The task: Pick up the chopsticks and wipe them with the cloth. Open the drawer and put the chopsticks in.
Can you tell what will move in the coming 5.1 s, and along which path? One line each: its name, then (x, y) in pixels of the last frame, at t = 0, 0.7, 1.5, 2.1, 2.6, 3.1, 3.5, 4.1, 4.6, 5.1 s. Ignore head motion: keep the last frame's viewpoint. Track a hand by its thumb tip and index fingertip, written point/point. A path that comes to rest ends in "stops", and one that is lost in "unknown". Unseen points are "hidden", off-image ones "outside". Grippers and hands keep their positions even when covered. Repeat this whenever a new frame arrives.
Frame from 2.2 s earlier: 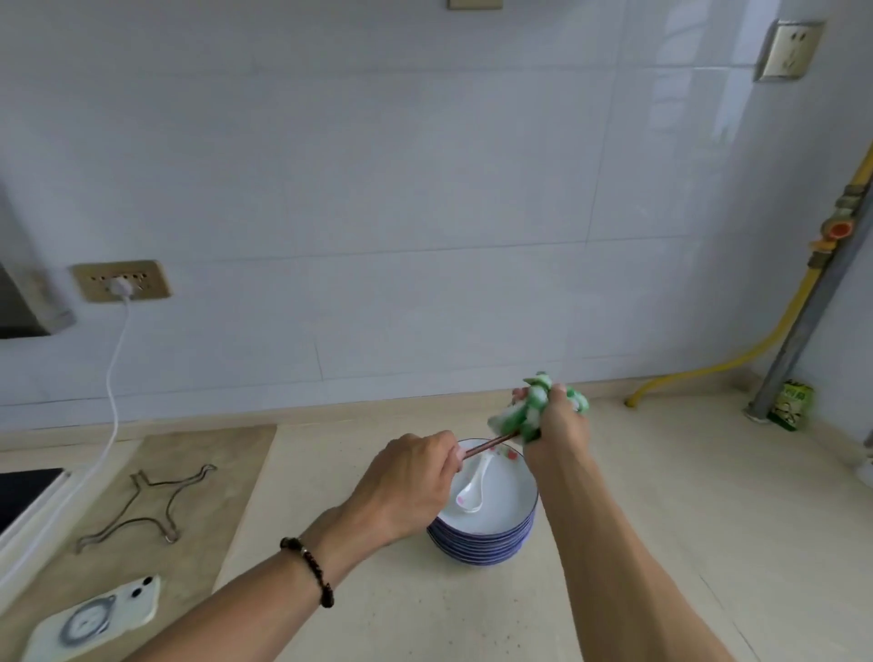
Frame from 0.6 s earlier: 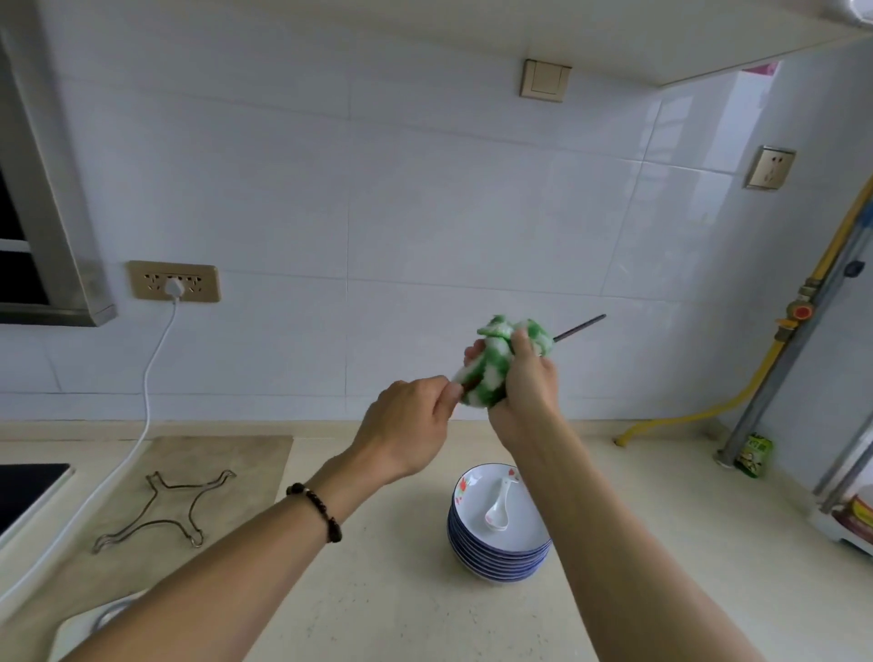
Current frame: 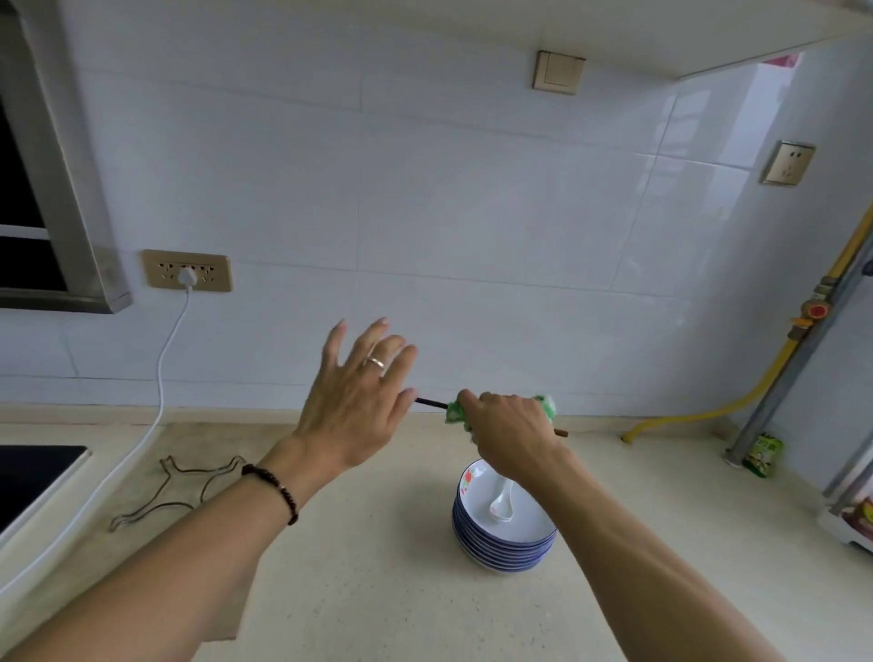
brown wooden chopsticks: (457, 408) (466, 419) (455, 429) (490, 500) (642, 639) outside outside outside hidden hidden
green and white striped cloth: (502, 407) (524, 426) (522, 426) (564, 497) (739, 649) outside outside outside outside outside
left hand: (402, 383)/(396, 363) (388, 396)/(390, 415) (414, 413)/(410, 434) (443, 483)/(434, 502) (572, 608)/(560, 629) outside outside outside outside outside/(543, 623)
right hand: (489, 418)/(472, 398) (549, 439)/(527, 418) (514, 440)/(501, 429) (572, 518)/(544, 495) outside/(697, 629) outside outside outside outside outside

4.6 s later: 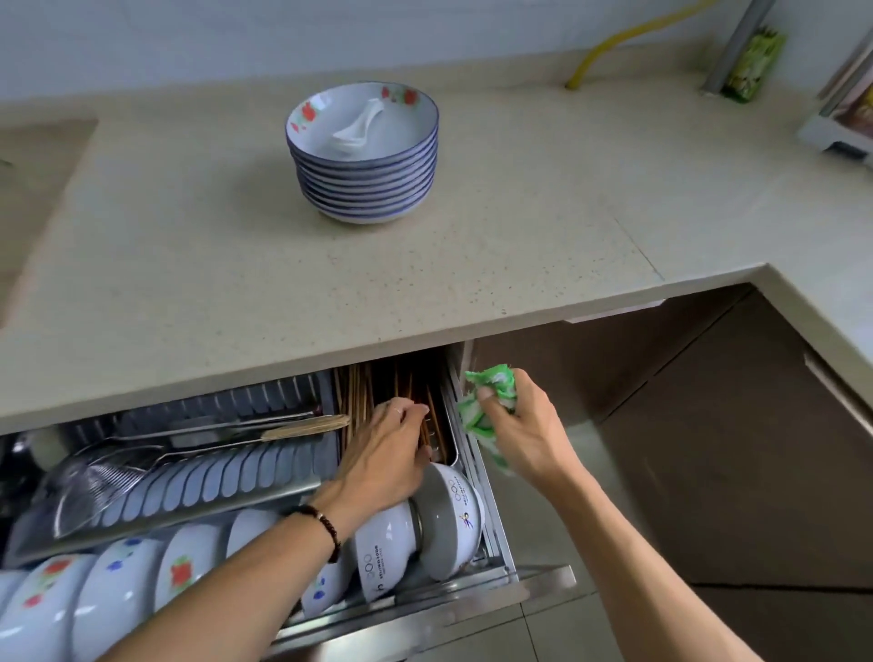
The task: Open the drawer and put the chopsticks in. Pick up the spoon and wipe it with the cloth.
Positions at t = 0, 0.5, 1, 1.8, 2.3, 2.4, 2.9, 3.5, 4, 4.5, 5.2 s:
green and white striped cloth: (487, 404) (388, 279) (361, 146) (431, 112) (408, 47) outside outside outside outside outside outside
white ceramic spoon: (357, 127) (357, 127) (357, 127) (358, 119) (323, 12) outside outside outside outside outside outside
left hand: (430, 443)/(426, 402) (358, 257)/(359, 215) (323, 105)/(327, 105) (356, 118)/(351, 110) (324, 16)/(314, 3) outside outside outside outside outside outside
right hand: (481, 382)/(486, 392) (405, 277)/(383, 245) (370, 113)/(358, 111) (442, 87)/(440, 86) (418, 18)/(414, 14) outside outside outside outside outside outside

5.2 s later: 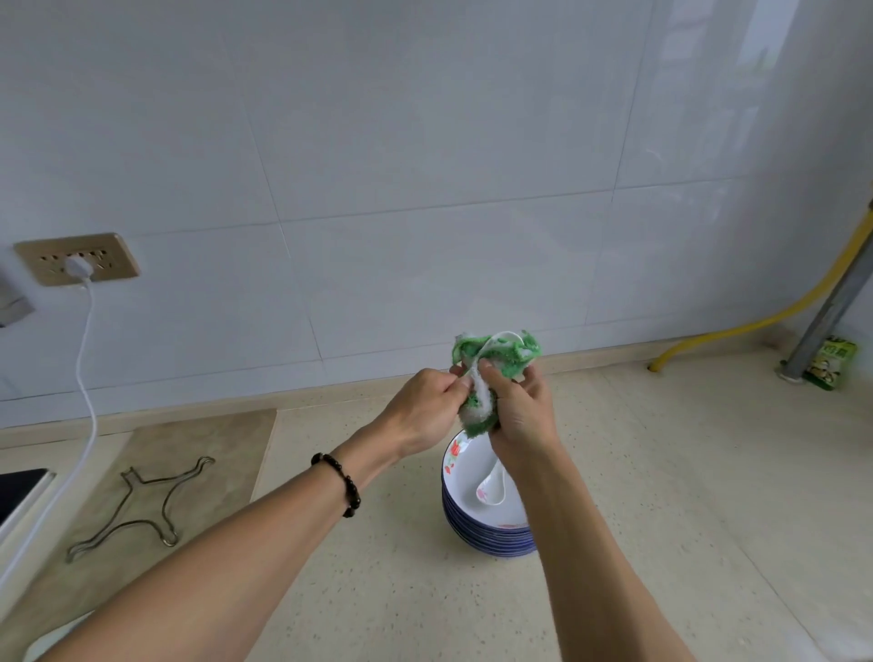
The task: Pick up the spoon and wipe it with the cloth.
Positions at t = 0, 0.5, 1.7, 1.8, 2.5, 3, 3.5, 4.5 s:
green and white striped cloth: (491, 371) (481, 382) (475, 392) (490, 395) (487, 360) (483, 408) (466, 430) (448, 417)
white ceramic spoon: (480, 360) (474, 368) (455, 371) (449, 375) (474, 353) (459, 372) (449, 353) (414, 323)
left hand: (467, 372)/(448, 408) (467, 382)/(454, 420) (440, 379)/(414, 411) (434, 379)/(399, 404) (468, 373)/(453, 417) (454, 362)/(449, 383) (429, 330)/(437, 346) (378, 282)/(375, 316)
right hand: (475, 367)/(480, 354) (470, 376)/(459, 364) (460, 384)/(449, 375) (473, 396)/(462, 375) (479, 349)/(469, 337) (465, 390)/(460, 398) (451, 406)/(442, 419) (432, 391)/(430, 413)

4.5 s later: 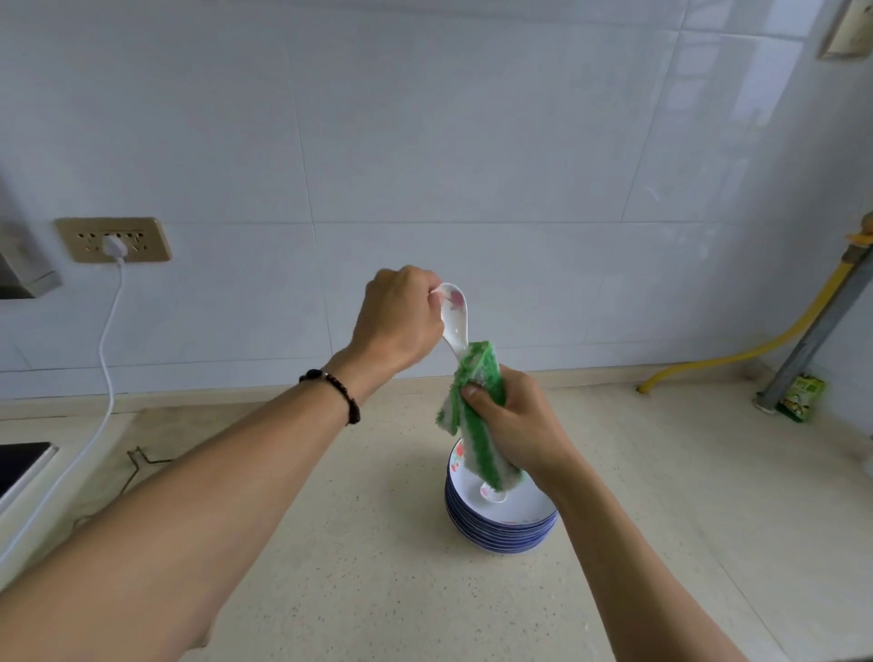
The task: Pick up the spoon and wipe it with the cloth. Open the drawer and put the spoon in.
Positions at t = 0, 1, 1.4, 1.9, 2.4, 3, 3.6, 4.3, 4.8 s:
green and white striped cloth: (479, 411) (467, 376) (439, 401) (371, 474) (451, 570) outside outside outside outside
white ceramic spoon: (454, 325) (451, 358) (378, 394) (358, 485) (329, 618) outside outside hidden outside
left hand: (425, 286)/(422, 316) (447, 374)/(418, 407) (391, 395)/(353, 427) (343, 442)/(309, 466) (363, 535)/(314, 589) outside outside outside outside
right hand: (465, 387)/(463, 406) (466, 354)/(457, 344) (441, 377)/(451, 363) (385, 471)/(364, 471) (415, 549)/(429, 497) (409, 609)/(405, 625) outside outside outside

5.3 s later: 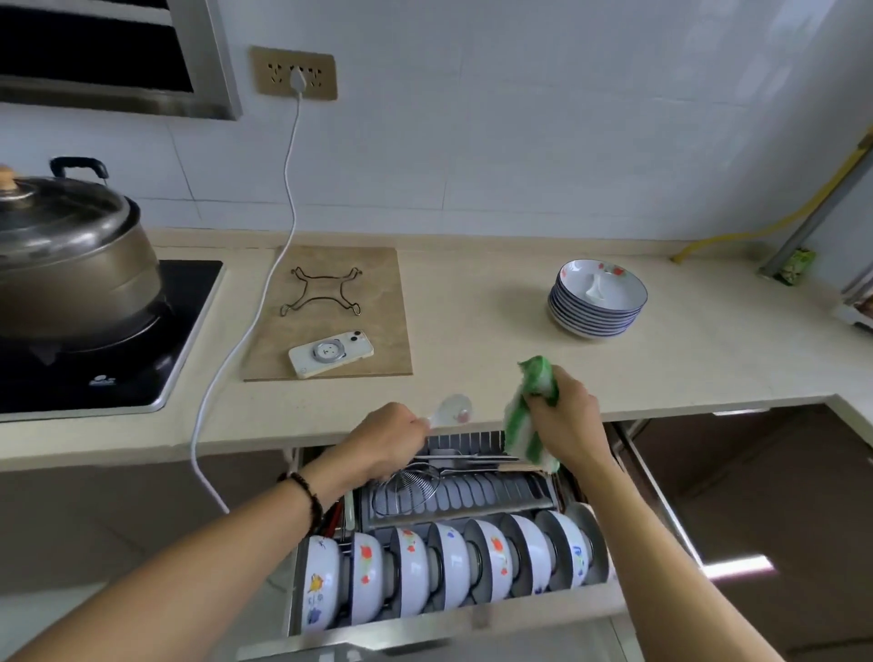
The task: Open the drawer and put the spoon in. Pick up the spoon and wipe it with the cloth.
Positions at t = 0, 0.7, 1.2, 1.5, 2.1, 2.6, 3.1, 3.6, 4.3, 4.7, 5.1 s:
green and white striped cloth: (529, 414) (429, 499) (420, 493) (428, 494) (528, 419) (639, 334) (672, 292) (684, 291) (658, 239) (660, 240) (669, 230)
white ceramic spoon: (449, 412) (350, 476) (350, 473) (352, 476) (408, 449) hidden hidden hidden hidden hidden hidden
white ceramic spoon: (595, 288) (595, 288) (595, 288) (595, 288) (595, 288) (595, 288) (595, 288) (598, 288) (649, 198) (661, 188) (659, 196)
left hand: (424, 417)/(417, 447) (350, 483)/(354, 500) (366, 483)/(359, 502) (363, 489)/(353, 508) (524, 414)/(522, 401) (637, 314)/(645, 309) (628, 273)/(617, 276) (594, 281)/(591, 280) (635, 220)/(645, 220) (652, 214)/(659, 205) (661, 204)/(639, 211)
right hand: (537, 399)/(523, 385) (421, 481)/(423, 482) (411, 474)/(414, 474) (419, 477)/(422, 476) (541, 407)/(534, 391) (658, 335)/(666, 298) (684, 283)/(685, 294) (696, 280)/(686, 288) (669, 228)/(656, 225) (657, 227)/(652, 228) (660, 219)/(668, 224)

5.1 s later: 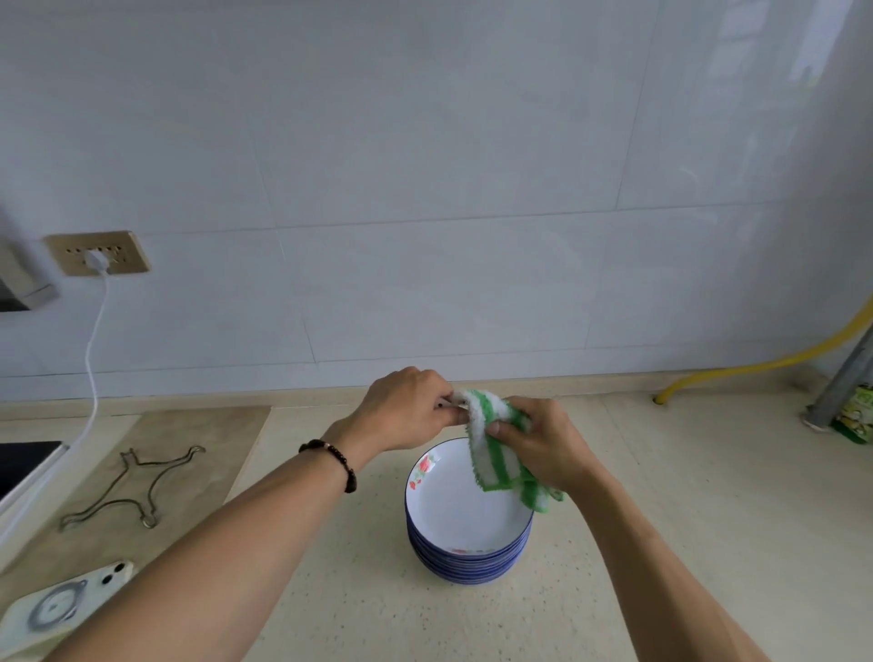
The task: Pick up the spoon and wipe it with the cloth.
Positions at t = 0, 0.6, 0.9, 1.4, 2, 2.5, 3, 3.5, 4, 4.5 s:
green and white striped cloth: (502, 446) (506, 411) (503, 399) (475, 419) (442, 400) (461, 415) (474, 391) (462, 413) (450, 459) (451, 455)
white ceramic spoon: (457, 403) (482, 407) (487, 412) (428, 415) (390, 398) (412, 412) (423, 392) (425, 396) hidden hidden
left hand: (473, 409)/(443, 420) (479, 399)/(438, 414) (481, 417)/(455, 461) (426, 414)/(377, 437) (384, 400)/(327, 424) (402, 407)/(344, 434) (419, 386)/(360, 407) (430, 392)/(373, 419) (424, 409)/(364, 428) (426, 414)/(374, 437)
right hand: (489, 425)/(497, 436) (507, 393)/(512, 374) (526, 381)/(523, 366) (481, 397)/(482, 389) (456, 389)/(448, 366) (474, 402)/(458, 389) (479, 380)/(475, 361) (466, 388)/(460, 381) (443, 429)/(443, 431) (462, 432)/(437, 438)

